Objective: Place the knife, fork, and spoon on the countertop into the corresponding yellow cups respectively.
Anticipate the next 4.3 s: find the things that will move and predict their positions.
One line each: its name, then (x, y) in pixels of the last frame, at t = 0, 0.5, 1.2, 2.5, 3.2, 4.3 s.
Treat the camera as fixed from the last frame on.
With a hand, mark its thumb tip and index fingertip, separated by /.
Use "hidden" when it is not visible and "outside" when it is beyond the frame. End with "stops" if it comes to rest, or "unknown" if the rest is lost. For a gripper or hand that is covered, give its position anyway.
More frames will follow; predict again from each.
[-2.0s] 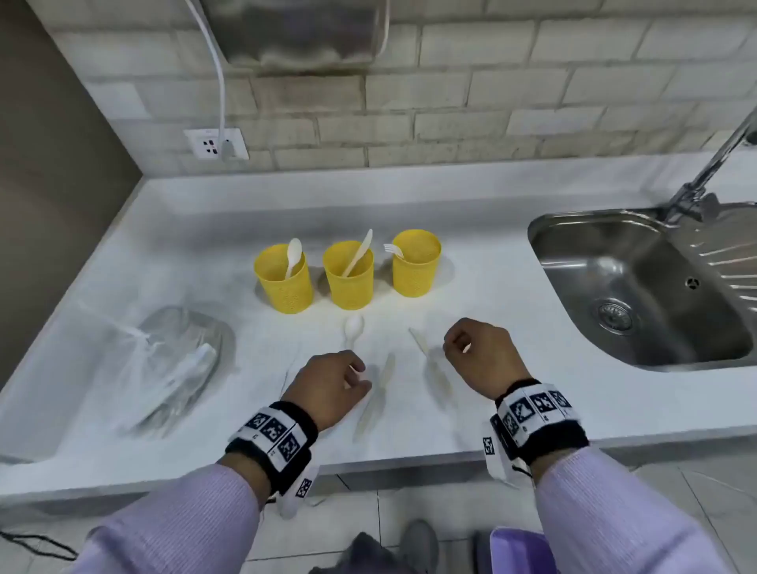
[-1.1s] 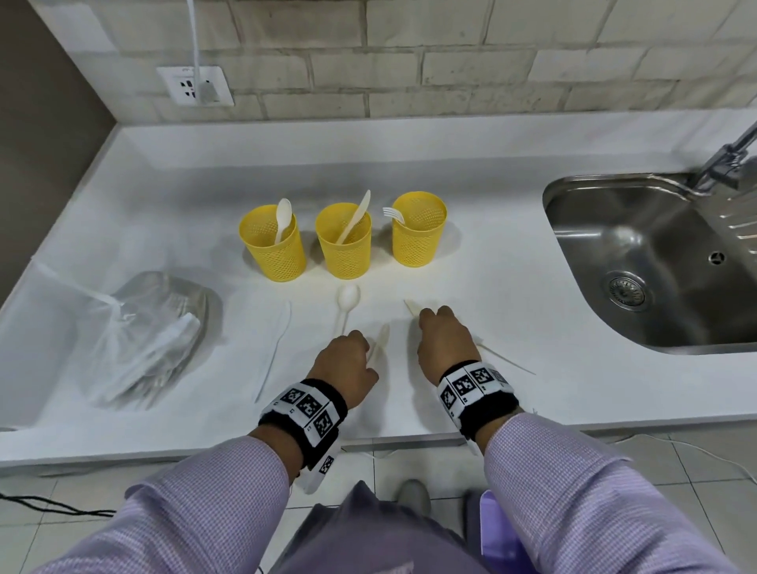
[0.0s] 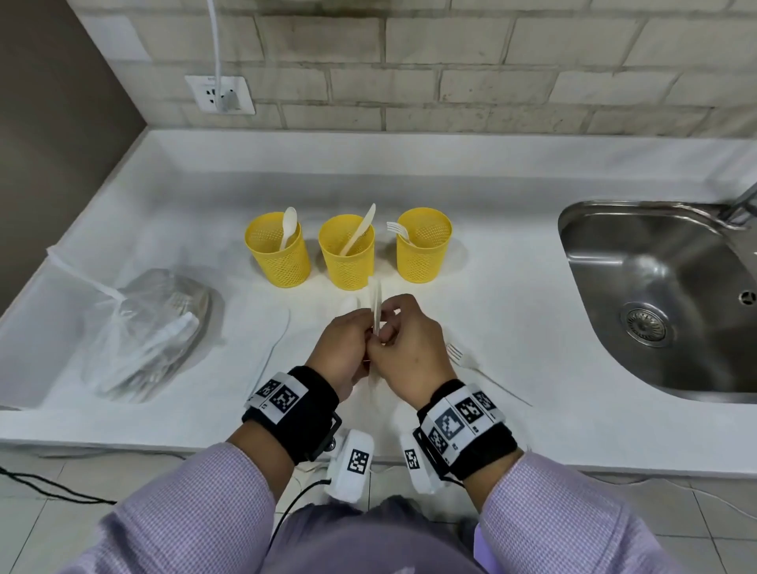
white plastic spoon: (338, 321) (338, 321) (338, 321) (348, 325) (331, 244) (319, 207)
cream plastic knife: (360, 305) (299, 310) (252, 314) hidden hidden hidden
cream plastic knife: (376, 308) (350, 302) hidden hidden hidden hidden
white plastic knife: (272, 349) (272, 349) (288, 333) (336, 329) (310, 249) (305, 216)
white plastic fork: (485, 375) (485, 375) hidden (451, 354) (444, 186) hidden
left hand: (374, 328)/(394, 331) (343, 310)/(354, 330) (277, 356)/(266, 347) (337, 349)/(329, 351) (332, 259)/(333, 267) (320, 226)/(322, 231)
right hand: (375, 335)/(381, 314) (347, 324)/(350, 307) (453, 343)/(445, 325) (467, 367)/(468, 366) (443, 200)/(447, 203) (375, 214)/(371, 199)

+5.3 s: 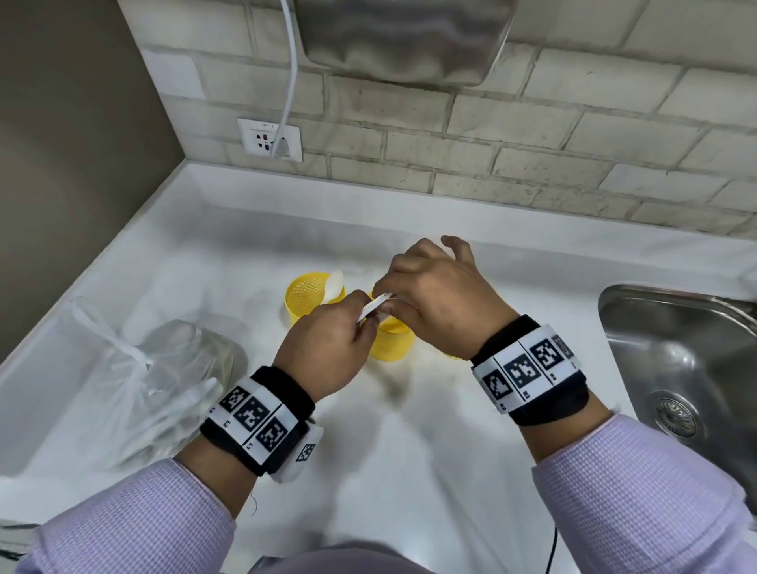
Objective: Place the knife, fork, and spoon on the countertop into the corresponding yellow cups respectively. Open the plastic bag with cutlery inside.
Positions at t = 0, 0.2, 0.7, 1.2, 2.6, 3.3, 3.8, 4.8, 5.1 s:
white plastic spoon: hidden hidden (329, 301) (309, 263) (324, 280) stops
white plastic knife: (374, 307) (367, 308) (432, 262) (399, 311) (415, 297) stops
translucent plastic bag: (154, 391) (154, 391) (154, 391) (154, 391) (154, 391) (154, 391) (153, 392) (355, 445) (416, 467)
bunch of white plastic cutlery: (169, 420) (169, 420) (169, 420) (169, 420) (169, 420) (169, 420) (161, 407) (357, 454) (418, 480)
left hand: (377, 313)/(368, 317) (368, 313)/(360, 318) (306, 323)/(307, 331) (307, 282)/(305, 290) (311, 319)/(325, 313) (161, 428)/(120, 387) (116, 395)/(116, 381) (339, 463)/(317, 447) (408, 484)/(384, 460)
right hand: (381, 303)/(377, 298) (377, 301)/(374, 303) (476, 244)/(474, 256) (413, 279)/(405, 259) (403, 325)/(400, 325) (268, 415)/(258, 380) (181, 410)/(186, 349) (382, 459)/(388, 397) (454, 471)/(472, 414)

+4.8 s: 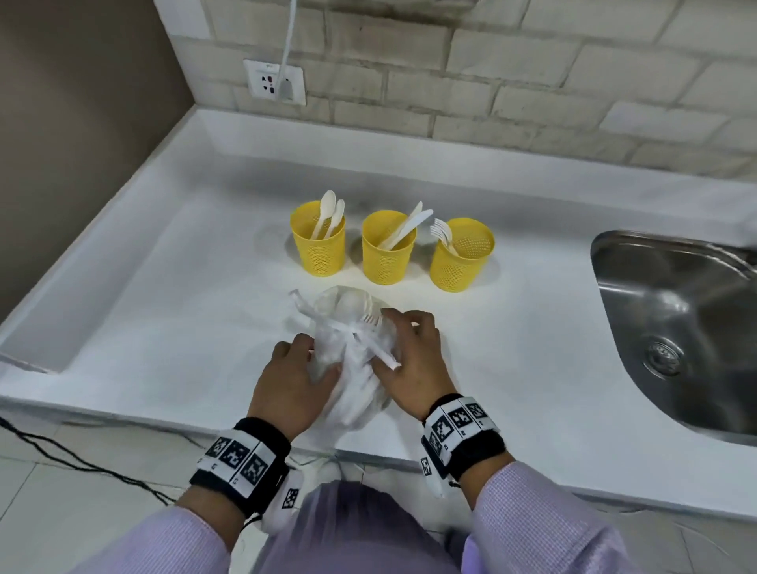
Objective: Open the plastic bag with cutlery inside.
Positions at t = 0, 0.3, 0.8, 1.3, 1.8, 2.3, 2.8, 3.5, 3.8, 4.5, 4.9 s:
translucent plastic bag: (351, 353) (419, 382) (455, 399) (452, 403) (454, 406) (458, 404) (494, 403) (483, 401) (489, 428) (488, 411) (465, 395)
bunch of white plastic cutlery: (354, 361) (408, 384) (429, 396) (426, 401) (428, 399) (435, 398) (447, 399) (439, 394) (444, 381) (443, 369) (432, 361)
left hand: (337, 366)/(318, 353) (397, 384)/(376, 366) (417, 361)/(400, 345) (406, 353)/(408, 348) (383, 344)/(388, 337) (408, 346)/(394, 346) (424, 350)/(416, 389) (374, 269)/(358, 306) (380, 365)/(373, 330) (357, 339)/(342, 318) (348, 327)/(358, 316)
right hand: (375, 365)/(382, 314) (438, 376)/(458, 329) (456, 370)/(451, 345) (448, 345)/(448, 338) (465, 325)/(459, 323) (468, 323)/(467, 319) (500, 235)/(490, 263) (539, 266)/(546, 265) (508, 327)/(508, 340) (533, 318)/(543, 321) (526, 327)/(534, 327)

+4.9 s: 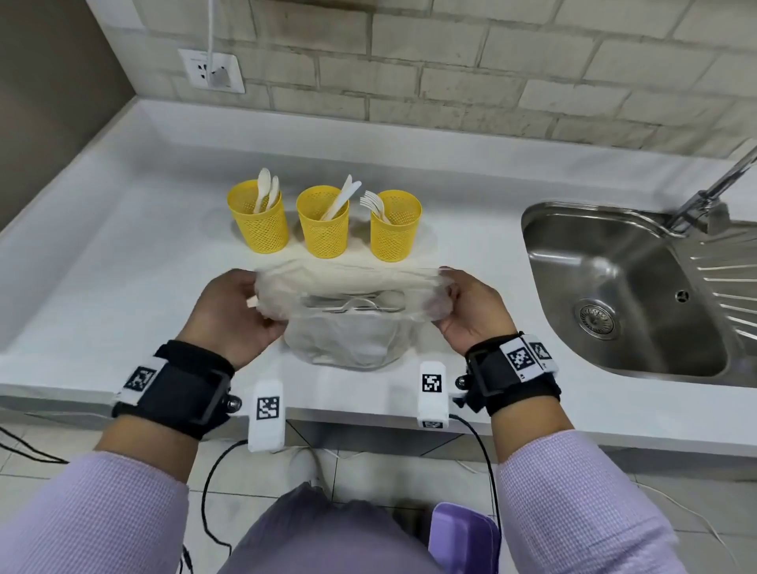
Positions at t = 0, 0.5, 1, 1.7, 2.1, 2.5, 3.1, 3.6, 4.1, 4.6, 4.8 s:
translucent plastic bag: (351, 316) (351, 312) (348, 314) (350, 322) (349, 318) (354, 324) stops
bunch of white plastic cutlery: (351, 310) (351, 321) (351, 320) (348, 310) (352, 306) (357, 313) (356, 316) (356, 314) (358, 328) (358, 318) (356, 316)
left hand: (270, 282)/(281, 273) (310, 290)/(295, 307) (279, 281)/(280, 282) (300, 283)/(285, 302) (274, 266)/(283, 278) (310, 282)/(286, 285) (299, 296)/(307, 297) (291, 334)/(292, 330) (298, 302)/(300, 314) (298, 286)/(304, 308) (296, 314)/(281, 308)
right hand: (438, 276)/(442, 275) (401, 299)/(420, 280) (414, 284)/(411, 287) (402, 279)/(426, 277) (431, 287)/(429, 279) (411, 281)/(425, 289) (409, 288)/(410, 291) (424, 313)/(430, 308) (417, 296)/(415, 307) (421, 282)/(416, 296) (405, 306)/(427, 308)

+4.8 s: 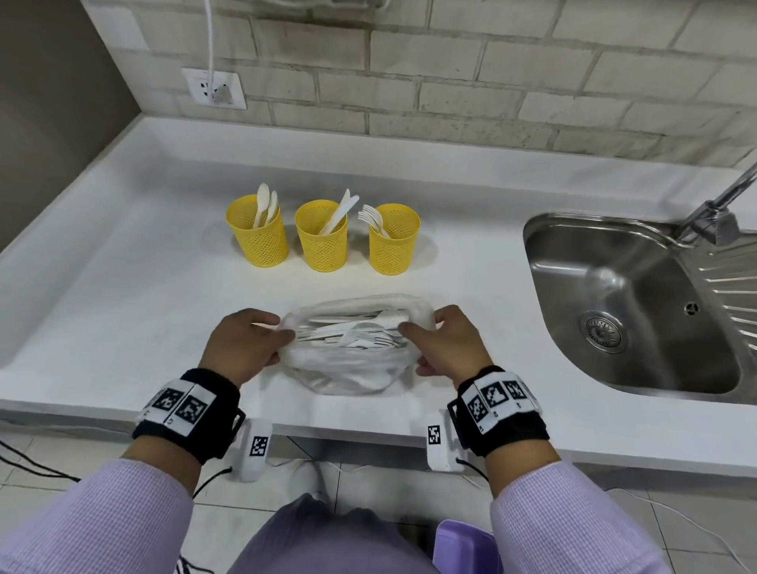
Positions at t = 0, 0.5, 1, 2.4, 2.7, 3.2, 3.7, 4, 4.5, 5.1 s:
translucent plastic bag: (352, 343) (353, 334) (350, 331) (338, 330) (334, 331) (335, 331) (332, 329) (330, 328) (329, 320) (324, 316)
bunch of white plastic cutlery: (352, 333) (352, 326) (347, 321) (338, 318) (334, 317) (334, 317) (333, 313) (331, 313) (330, 311) (326, 308)
left hand: (292, 330)/(278, 324) (292, 353)/(284, 339) (301, 311)/(299, 322) (302, 277)/(308, 284) (301, 264)/(314, 281) (294, 302)/(288, 314) (310, 309)/(285, 318) (286, 343)/(277, 343) (278, 351)/(273, 339) (273, 352)/(265, 336)
right hand: (402, 322)/(424, 324) (398, 271)/(403, 275) (407, 281)/(404, 291) (375, 268)/(384, 282) (381, 268)/(386, 290) (389, 290)/(392, 301) (376, 289)/(401, 315) (363, 337)/(374, 341) (379, 342)/(376, 340) (349, 361)/(362, 344)

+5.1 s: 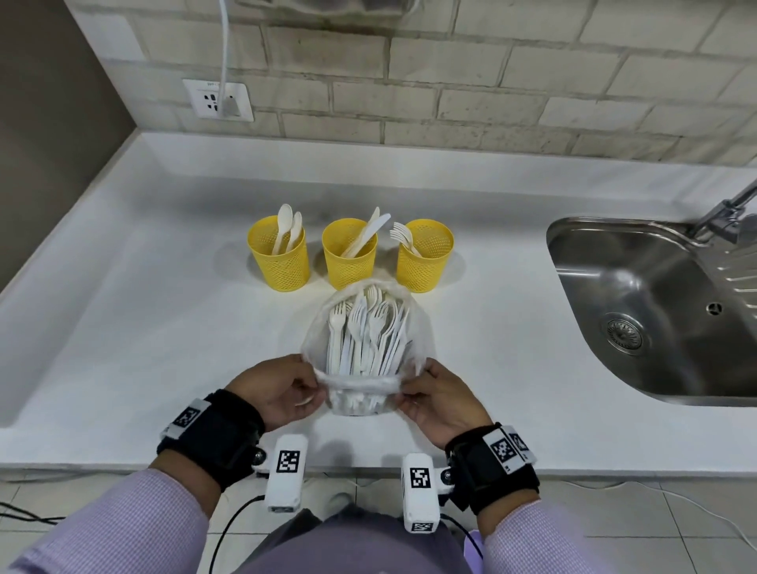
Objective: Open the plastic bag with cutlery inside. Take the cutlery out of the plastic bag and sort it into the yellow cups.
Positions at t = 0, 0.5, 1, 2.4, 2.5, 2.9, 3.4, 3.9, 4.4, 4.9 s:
left hand: (313, 388)/(306, 373) (342, 378)/(321, 385) (338, 366)/(319, 370) (364, 349)/(356, 352) (364, 352)/(357, 352) (376, 357)/(371, 349) (390, 358)/(384, 339) (389, 359)/(384, 338) (392, 355)/(383, 328) (392, 360)/(386, 328)
right hand: (397, 393)/(412, 376) (380, 374)/(377, 377) (365, 355)/(390, 349) (370, 349)/(375, 352) (373, 350)/(377, 353) (378, 351)/(375, 345) (393, 350)/(391, 354) (381, 337)/(382, 339) (394, 317)/(388, 303) (388, 316)/(376, 305)

